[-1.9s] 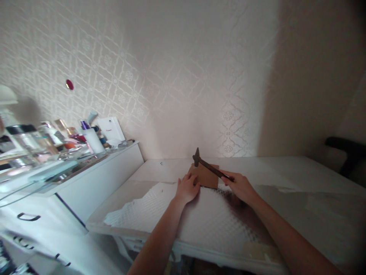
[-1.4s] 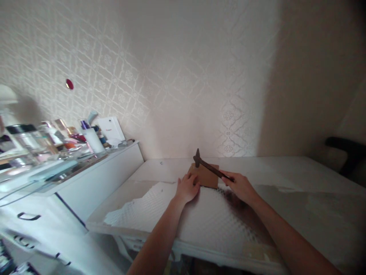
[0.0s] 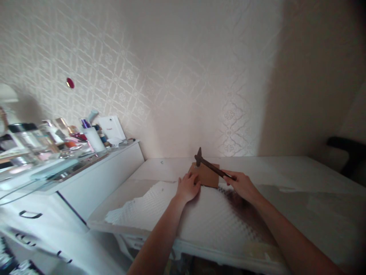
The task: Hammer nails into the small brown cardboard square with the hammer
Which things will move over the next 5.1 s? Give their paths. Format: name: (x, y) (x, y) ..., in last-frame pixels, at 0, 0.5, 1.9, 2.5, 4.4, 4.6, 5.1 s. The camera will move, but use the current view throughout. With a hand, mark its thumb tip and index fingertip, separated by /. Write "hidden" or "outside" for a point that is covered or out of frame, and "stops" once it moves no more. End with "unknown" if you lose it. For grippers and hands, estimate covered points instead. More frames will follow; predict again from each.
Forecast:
dark hammer: (216, 170) (216, 169) (216, 168) (236, 169) (240, 175) stops
small metal nail: hidden hidden hidden hidden (162, 158) (176, 155) (195, 164)
left hand: (199, 182)/(197, 175) (199, 182)/(197, 175) (199, 182)/(197, 175) (200, 182)/(201, 181) (161, 157)/(162, 158) (173, 153)/(175, 155) (196, 163)/(198, 164)
right hand: (225, 176)/(220, 170) (225, 176)/(220, 170) (226, 175)/(220, 169) (243, 176)/(243, 168) (213, 184)/(212, 177) stops

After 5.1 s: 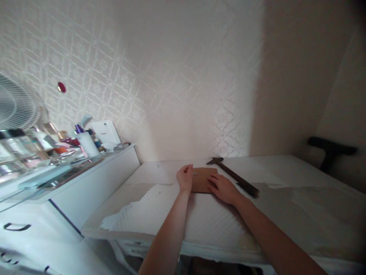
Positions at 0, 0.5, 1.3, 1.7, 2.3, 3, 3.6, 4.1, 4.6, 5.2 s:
dark hammer: (233, 175) (233, 175) (233, 175) (233, 175) (233, 175) (231, 173) (229, 167) (213, 169) stops
small metal nail: (192, 166) (196, 171) (197, 171) (197, 172) (198, 173) hidden hidden hidden hidden hidden
left hand: (192, 165)/(194, 166) (198, 171)/(200, 171) (197, 173)/(199, 171) (197, 174)/(199, 172) (196, 175)/(198, 172) (204, 182)/(190, 178) (198, 178)/(187, 175) (204, 183)/(189, 175) stops
right hand: (209, 186)/(208, 178) (211, 191)/(208, 181) (210, 191)/(209, 182) (210, 192)/(209, 182) (210, 192)/(208, 182) (238, 179)/(236, 173) (232, 172)/(232, 168) (221, 177)/(216, 170) stops

